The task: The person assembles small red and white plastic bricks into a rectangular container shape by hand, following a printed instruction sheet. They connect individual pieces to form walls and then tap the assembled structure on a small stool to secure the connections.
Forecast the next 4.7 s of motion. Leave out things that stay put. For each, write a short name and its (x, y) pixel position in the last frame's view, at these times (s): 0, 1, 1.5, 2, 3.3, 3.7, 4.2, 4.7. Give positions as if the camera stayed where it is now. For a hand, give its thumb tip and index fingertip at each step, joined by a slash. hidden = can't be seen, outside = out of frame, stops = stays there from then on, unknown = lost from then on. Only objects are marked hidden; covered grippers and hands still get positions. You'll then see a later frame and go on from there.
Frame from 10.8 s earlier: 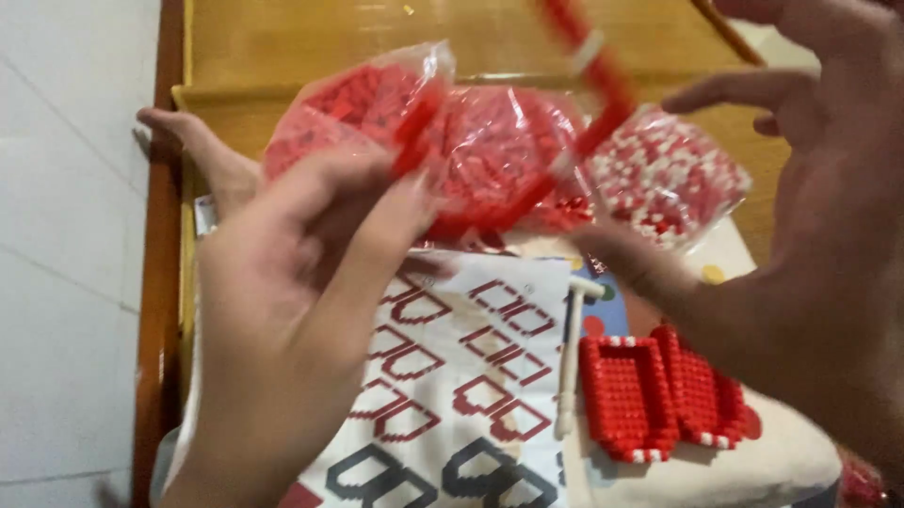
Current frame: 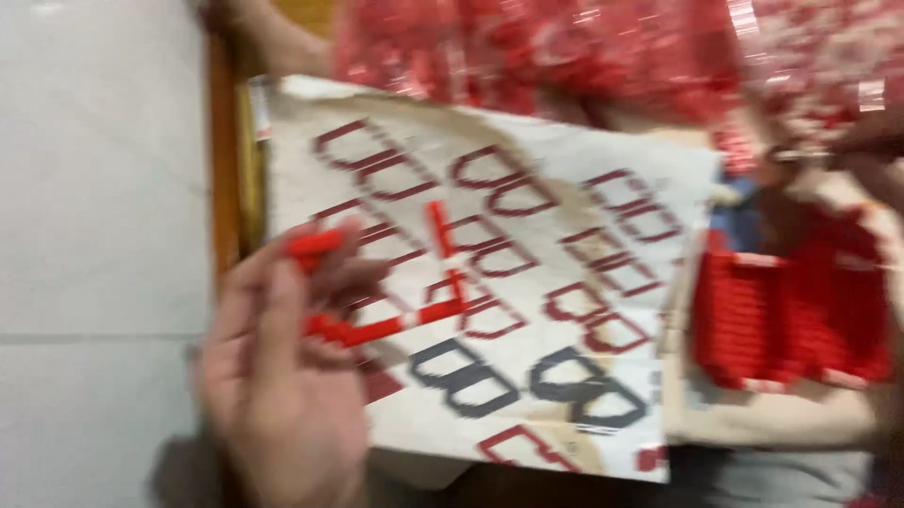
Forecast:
red and white brick outline frame: (384, 282) (361, 287) (371, 288) (405, 305) (399, 313) stops
small red brick: hidden (874, 232) (859, 237) (701, 198) (413, 260) stops
left hand: (287, 277)/(314, 235) (269, 265)/(299, 244) (277, 270)/(307, 247) (304, 285)/(346, 237) (343, 289)/(387, 252) (347, 288)/(394, 256) stops

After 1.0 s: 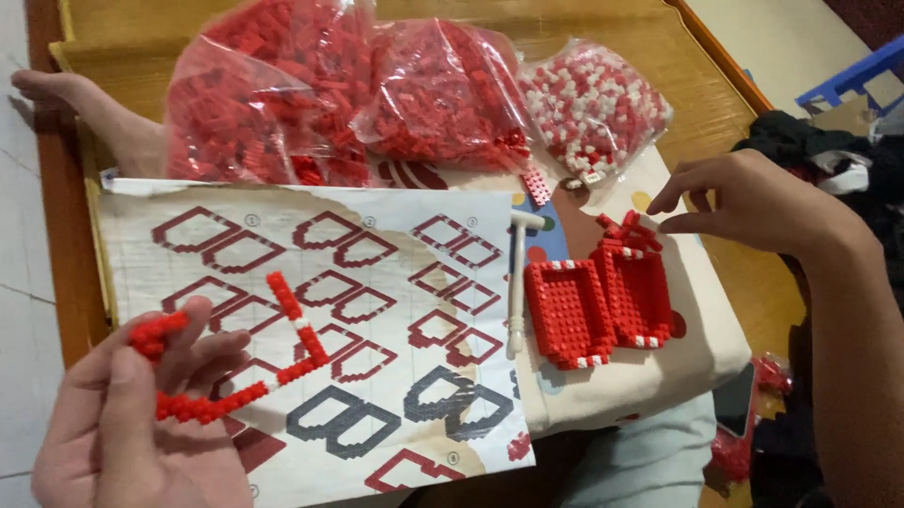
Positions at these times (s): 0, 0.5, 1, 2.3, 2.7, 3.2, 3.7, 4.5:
red and white brick outline frame: (233, 353) (244, 352) (268, 356) (266, 365) (273, 367) (273, 368) (271, 369) (293, 392)
small red brick: (646, 230) (652, 235) (515, 225) (276, 316) (281, 318) (280, 319) (283, 317) (316, 342)
left hand: (128, 350)/(162, 325) (137, 353)/(171, 326) (161, 357)/(206, 308) (202, 352)/(250, 314) (208, 351)/(258, 316) (209, 353)/(256, 315) (210, 356)/(255, 317) (247, 371)/(283, 347)
right hand: (667, 228)/(651, 219) (654, 234)/(660, 229) (498, 255)/(488, 221) (292, 323)/(273, 309) (292, 326)/(280, 315) (289, 323)/(281, 309) (303, 304)/(281, 318) (309, 347)/(319, 314)

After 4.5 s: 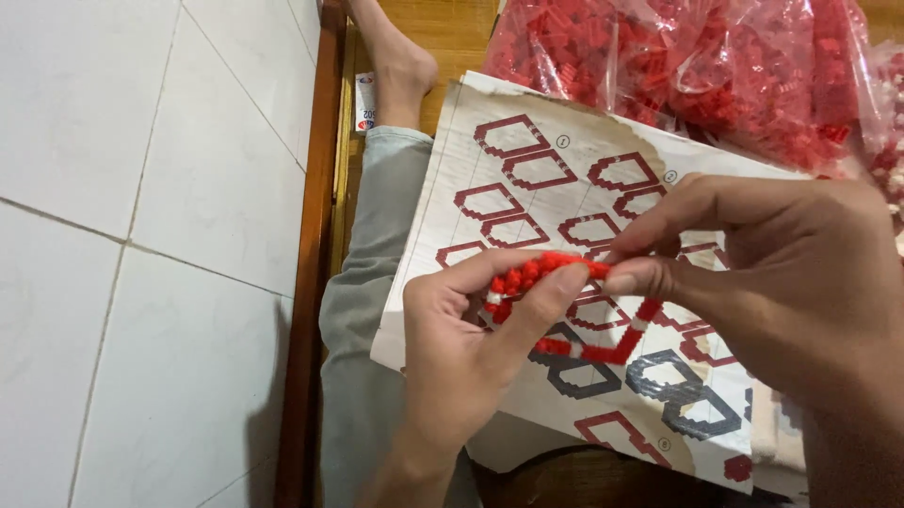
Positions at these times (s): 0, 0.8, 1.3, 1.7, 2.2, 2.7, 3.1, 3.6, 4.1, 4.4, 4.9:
red and white brick outline frame: (575, 308) (534, 312) (505, 282) (537, 288) (521, 288) (524, 288) (524, 290) (522, 288) stops
small red brick: hidden hidden outside (846, 296) (617, 271) (601, 270) (600, 273) (594, 271) (579, 267) stops
left hand: (571, 270)/(576, 262) (555, 274)/(557, 282) (508, 246)/(505, 273) (548, 242)/(533, 272) (552, 248)/(541, 267) (545, 245)/(532, 265) (546, 246)/(532, 271) (552, 247)/(530, 283) (552, 248)/(522, 290) (549, 250)/(538, 272) (552, 249)/(540, 267)
right hand: (593, 271)/(614, 243) outside outside unknown

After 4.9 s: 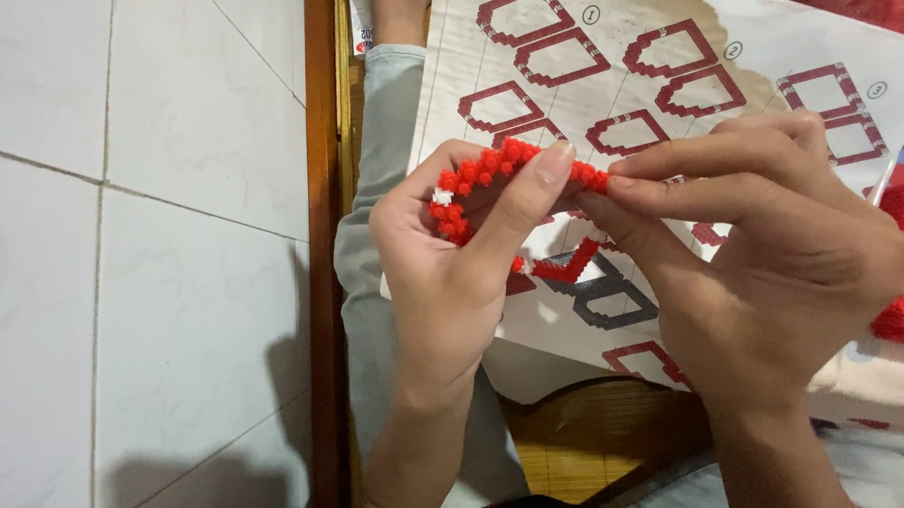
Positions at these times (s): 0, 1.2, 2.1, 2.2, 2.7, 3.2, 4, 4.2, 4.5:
red and white brick outline frame: (520, 212) (520, 209) (529, 210) (531, 213) (534, 219) (557, 236) (577, 242) (608, 242) (642, 255)
left hand: (558, 159)/(545, 186) (559, 165)/(524, 216) (569, 179)/(564, 180) (575, 184)/(571, 186) (573, 198)/(573, 186) (599, 239)/(604, 231) (578, 193)/(572, 195) (613, 208)/(613, 182) (675, 238)/(667, 199)
right hand: (567, 187)/(621, 192) (565, 172)/(606, 202) (594, 218)/(648, 120) (605, 226)/(655, 111) (588, 230)/(650, 114) (598, 265)/(689, 127) (649, 235)/(669, 196) (690, 232)/(714, 192) (719, 229)/(728, 196)

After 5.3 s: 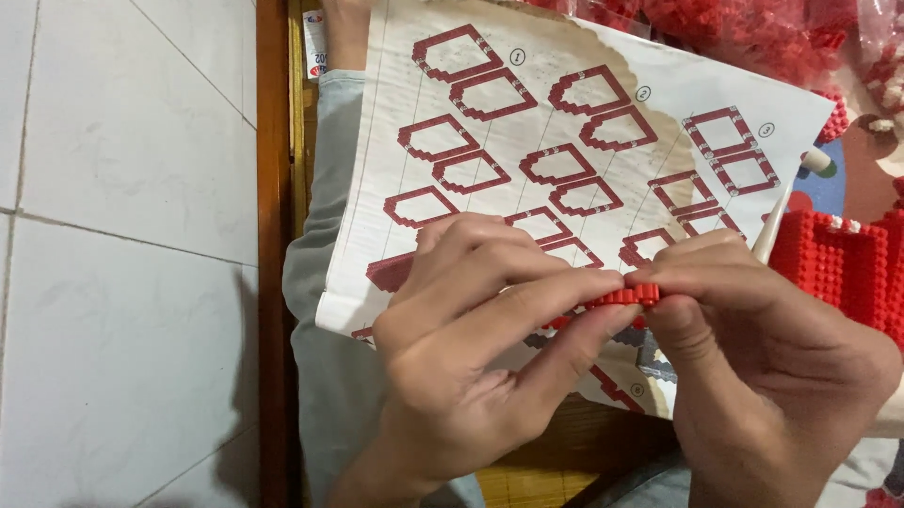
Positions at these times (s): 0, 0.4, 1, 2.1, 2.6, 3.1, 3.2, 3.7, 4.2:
red and white brick outline frame: (600, 299) (614, 305) outside outside outside outside outside outside outside
red brick tray with white accents: (887, 275) (887, 275) (887, 275) (887, 275) (887, 275) (887, 275) (887, 275) outside outside
left hand: (631, 300)/(614, 278) (636, 315)/(617, 282) outside outside outside outside outside outside outside
right hand: (653, 289)/(652, 271) (651, 298)/(648, 280) outside outside outside outside outside outside outside

